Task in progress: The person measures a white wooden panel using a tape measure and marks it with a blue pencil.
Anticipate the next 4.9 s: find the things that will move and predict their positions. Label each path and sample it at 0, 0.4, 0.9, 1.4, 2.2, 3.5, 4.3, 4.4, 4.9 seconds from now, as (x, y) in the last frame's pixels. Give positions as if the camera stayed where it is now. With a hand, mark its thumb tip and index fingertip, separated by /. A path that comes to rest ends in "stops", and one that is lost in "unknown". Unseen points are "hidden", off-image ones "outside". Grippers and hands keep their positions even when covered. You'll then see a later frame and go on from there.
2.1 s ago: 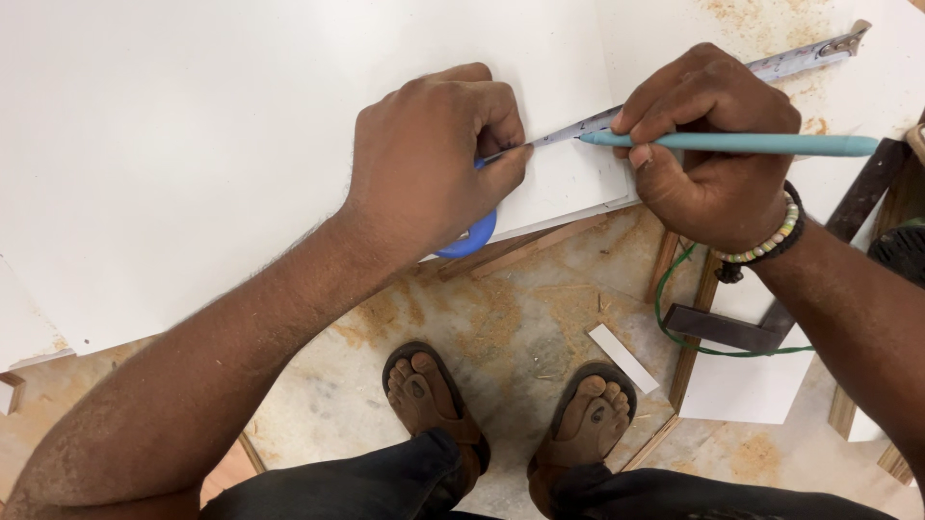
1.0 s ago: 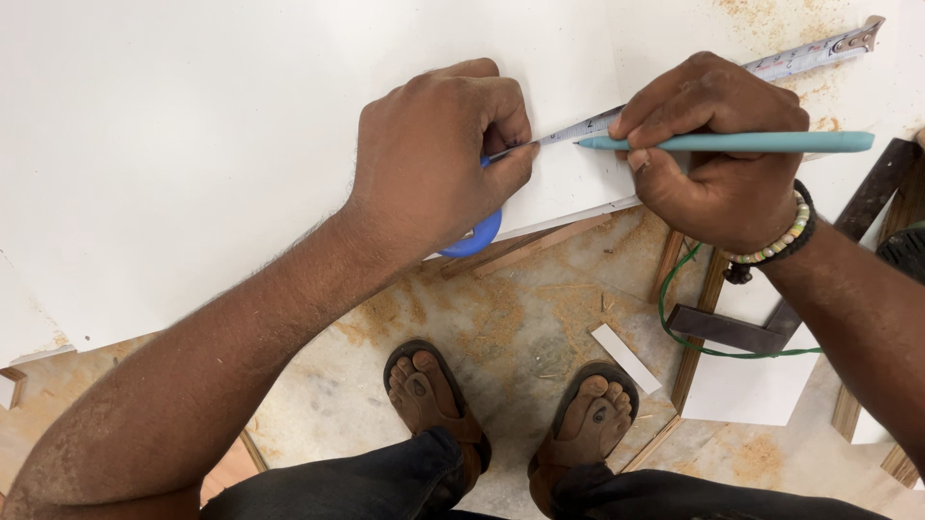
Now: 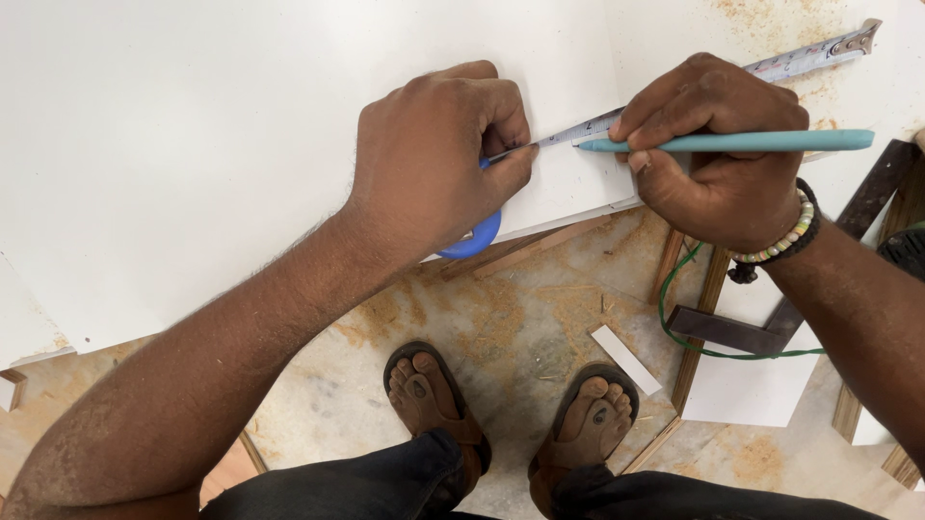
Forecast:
light blue pencil: (724, 142) (721, 143) (752, 123) (768, 120) (770, 116) (789, 134) (770, 134) stops
right hand: (627, 142)/(643, 142) (626, 143)/(645, 142) (657, 146)/(669, 131) (685, 151)/(683, 139) (691, 146)/(686, 132) (709, 136)/(704, 124) (689, 130)/(687, 127) stops

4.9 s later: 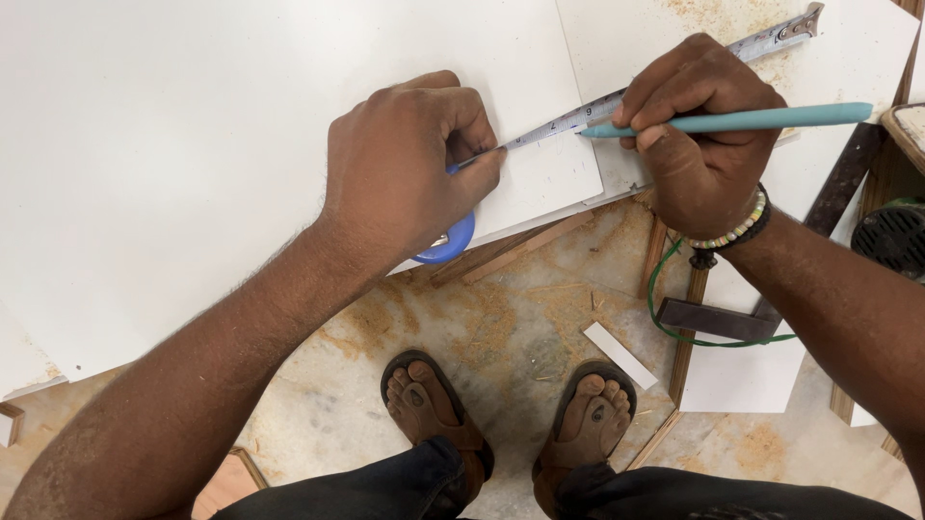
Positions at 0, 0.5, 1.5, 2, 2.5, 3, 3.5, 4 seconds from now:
light blue pencil: (724, 123) (723, 121) (727, 117) (714, 120) (711, 121) (705, 122) stops
right hand: (645, 124)/(645, 121) (645, 121)/(646, 120) (654, 131)/(652, 116) (637, 121)/(642, 117) (635, 122)/(637, 117) (628, 126)/(630, 122) stops

